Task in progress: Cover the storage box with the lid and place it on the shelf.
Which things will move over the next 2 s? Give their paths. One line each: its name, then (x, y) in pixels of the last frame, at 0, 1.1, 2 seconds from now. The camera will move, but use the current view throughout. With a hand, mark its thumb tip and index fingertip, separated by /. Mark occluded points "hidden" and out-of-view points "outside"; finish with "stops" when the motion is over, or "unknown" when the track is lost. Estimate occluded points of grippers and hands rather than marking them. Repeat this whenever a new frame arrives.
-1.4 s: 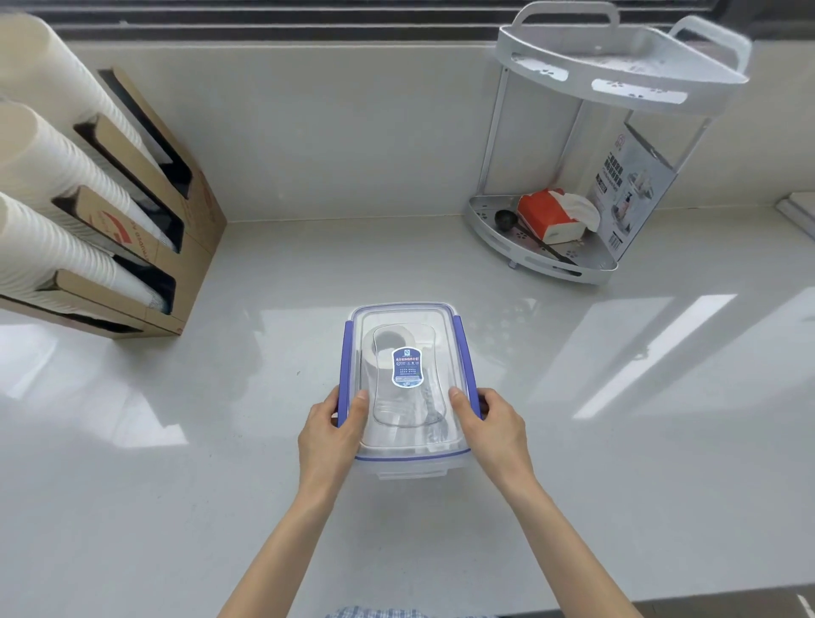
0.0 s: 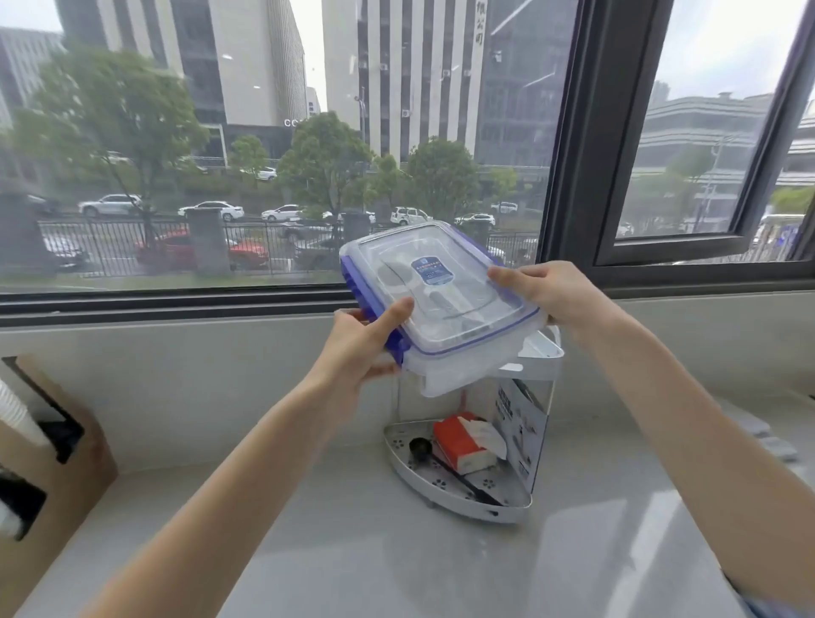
clear plastic storage box with blue-clip lid: (442, 303) (467, 306) (466, 310)
left hand: (412, 296)/(397, 306) (464, 312)/(462, 319) (435, 311)/(439, 312)
right hand: (484, 265)/(500, 293) (496, 281)/(500, 287) (499, 274)/(494, 275)

